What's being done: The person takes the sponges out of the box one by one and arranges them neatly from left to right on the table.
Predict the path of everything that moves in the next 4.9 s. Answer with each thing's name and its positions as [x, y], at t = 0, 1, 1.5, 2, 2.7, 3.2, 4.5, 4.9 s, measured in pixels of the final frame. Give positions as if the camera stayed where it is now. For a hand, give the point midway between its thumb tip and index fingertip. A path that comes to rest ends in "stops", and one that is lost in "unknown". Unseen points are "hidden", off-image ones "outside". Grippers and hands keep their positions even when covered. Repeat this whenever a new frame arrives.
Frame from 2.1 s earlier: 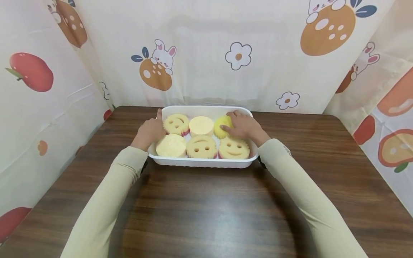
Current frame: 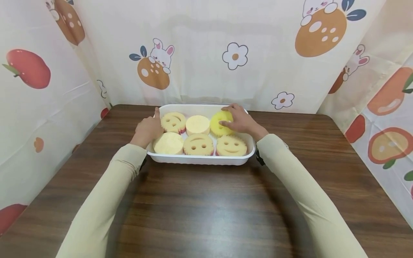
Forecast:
bright yellow smiley sponge: [222, 123] [222, 123] [223, 120] [225, 117] [234, 111] [240, 109] [262, 109] [266, 112]
right hand: [221, 116] [223, 113] [226, 108] [229, 105] [240, 97] [248, 95] [273, 95] [276, 98]

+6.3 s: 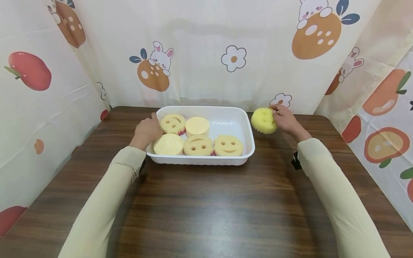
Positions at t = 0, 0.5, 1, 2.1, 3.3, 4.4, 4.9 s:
bright yellow smiley sponge: [264, 120] [263, 124] [262, 125] [262, 127] stops
right hand: [273, 108] [270, 113] [269, 114] [270, 116] [269, 119] [267, 116] [264, 112]

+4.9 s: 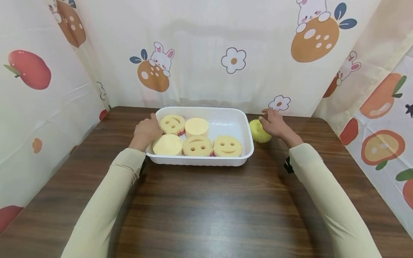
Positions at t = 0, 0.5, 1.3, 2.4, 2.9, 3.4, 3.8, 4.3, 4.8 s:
right hand: [263, 113] [260, 111] [252, 108] [241, 111] [238, 112] [232, 114] [229, 115] [225, 117] [221, 119]

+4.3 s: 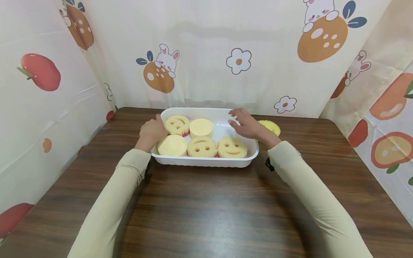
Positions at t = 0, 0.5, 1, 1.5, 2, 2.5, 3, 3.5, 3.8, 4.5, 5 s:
right hand: [230, 118] [226, 120] [223, 122] [222, 125] [221, 129] [220, 133] [220, 138] [220, 142] stops

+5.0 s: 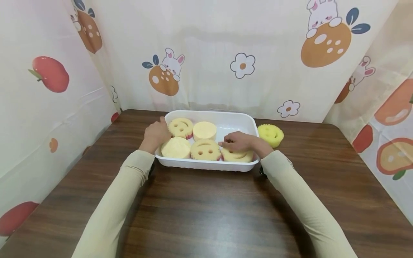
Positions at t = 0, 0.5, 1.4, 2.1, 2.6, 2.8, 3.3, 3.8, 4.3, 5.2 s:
cream and pink smiley sponge: [237, 152] [237, 151] [239, 151] [238, 150] [238, 147] [238, 146] [239, 142] [240, 140] [243, 138] [250, 136]
right hand: [225, 147] [225, 147] [226, 146] [226, 136] [228, 130] [228, 130] [230, 128] [233, 123] [236, 121] [244, 120]

